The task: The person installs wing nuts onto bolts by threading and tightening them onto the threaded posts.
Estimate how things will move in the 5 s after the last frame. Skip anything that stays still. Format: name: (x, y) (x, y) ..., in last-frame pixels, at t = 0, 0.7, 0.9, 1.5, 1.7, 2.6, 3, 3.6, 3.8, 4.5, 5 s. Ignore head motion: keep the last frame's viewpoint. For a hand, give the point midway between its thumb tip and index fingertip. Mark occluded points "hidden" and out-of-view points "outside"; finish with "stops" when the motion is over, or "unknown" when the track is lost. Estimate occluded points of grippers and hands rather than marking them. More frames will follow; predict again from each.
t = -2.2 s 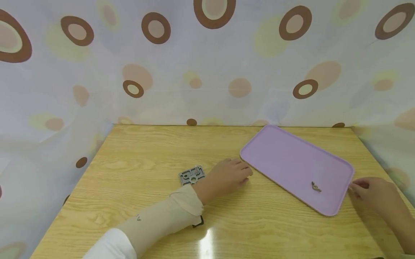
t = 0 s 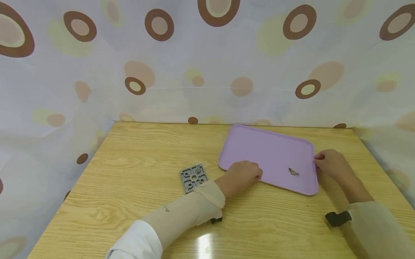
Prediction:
purple plastic tray: (269, 158) (250, 149) (247, 147) stops
small metal wing nut: (293, 172) (293, 172) (293, 172) (293, 172) (293, 172) (293, 172) (293, 172) (267, 155) (265, 154) (261, 151) (259, 152)
left hand: (259, 176) (247, 171) (243, 168) (243, 167) (243, 167) (232, 168) (205, 167) (196, 171) (196, 172) (197, 177) (197, 177)
right hand: (314, 159) (290, 144) (286, 142) (284, 140) (285, 140) (284, 153) (280, 155) (275, 156) (275, 156) (272, 156) (270, 155)

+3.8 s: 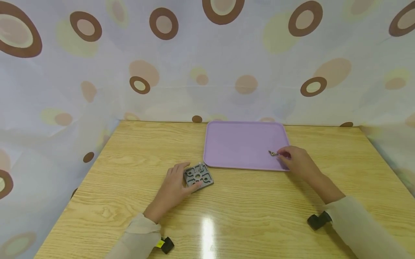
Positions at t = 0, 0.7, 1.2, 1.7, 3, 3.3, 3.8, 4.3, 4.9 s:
small metal wing nut: (273, 153) (273, 153) (270, 153) (254, 154) (201, 162) (200, 162) (200, 162) (201, 162) (202, 164)
right hand: (280, 155) (276, 155) (275, 154) (260, 154) (208, 159) (208, 160) (208, 159) (208, 160) (210, 163)

